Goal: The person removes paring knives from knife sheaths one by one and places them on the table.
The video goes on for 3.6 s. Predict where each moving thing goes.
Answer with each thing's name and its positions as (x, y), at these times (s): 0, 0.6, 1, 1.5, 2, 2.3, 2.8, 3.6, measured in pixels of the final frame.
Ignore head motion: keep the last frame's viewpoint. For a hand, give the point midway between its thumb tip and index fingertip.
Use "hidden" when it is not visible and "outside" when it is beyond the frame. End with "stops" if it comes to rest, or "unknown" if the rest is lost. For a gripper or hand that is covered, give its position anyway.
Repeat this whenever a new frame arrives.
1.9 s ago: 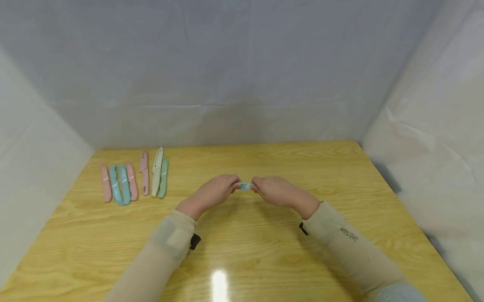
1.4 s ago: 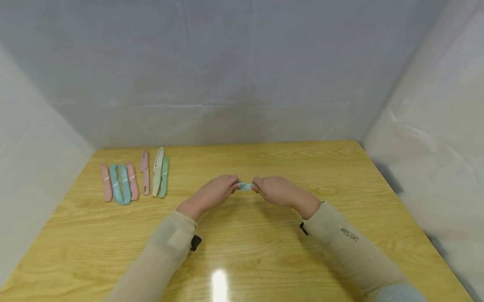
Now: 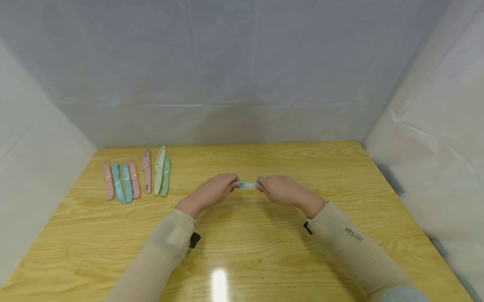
blue-handled paring knife: (255, 185) (256, 184) (257, 184) (257, 184) (257, 183) (258, 184) (263, 181) (253, 164)
blue knife sheath: (240, 185) (239, 184) (238, 184) (237, 183) (236, 183) (236, 182) (227, 177) (220, 164)
left hand: (232, 185) (232, 184) (231, 184) (231, 183) (230, 183) (230, 182) (220, 179) (216, 166)
right hand: (253, 189) (254, 189) (254, 188) (254, 188) (255, 188) (255, 188) (260, 184) (248, 169)

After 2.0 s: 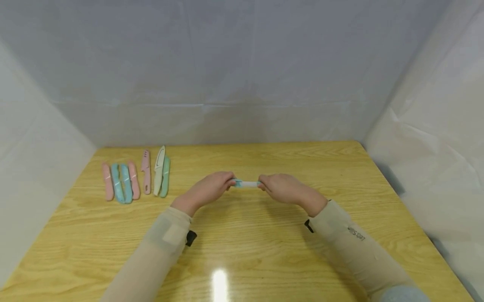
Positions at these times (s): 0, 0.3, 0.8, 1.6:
blue-handled paring knife: (257, 184) (258, 184) (263, 181) (253, 164)
blue knife sheath: (236, 183) (236, 182) (227, 178) (220, 164)
left hand: (230, 183) (229, 183) (220, 179) (215, 166)
right hand: (255, 188) (255, 188) (260, 185) (248, 169)

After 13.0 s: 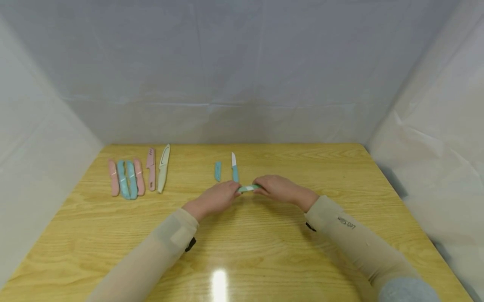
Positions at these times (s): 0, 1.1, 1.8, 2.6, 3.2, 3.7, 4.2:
green-handled paring knife: (241, 190) (242, 189) (242, 190) (243, 190) (243, 189) (239, 185) (235, 170)
green knife sheath: (256, 187) (258, 187) (260, 187) (263, 186) (265, 185) (274, 181) (275, 173)
left hand: (235, 191) (235, 191) (235, 192) (236, 191) (236, 191) (231, 187) (228, 176)
right hand: (247, 189) (249, 189) (252, 189) (254, 189) (256, 187) (265, 184) (269, 176)

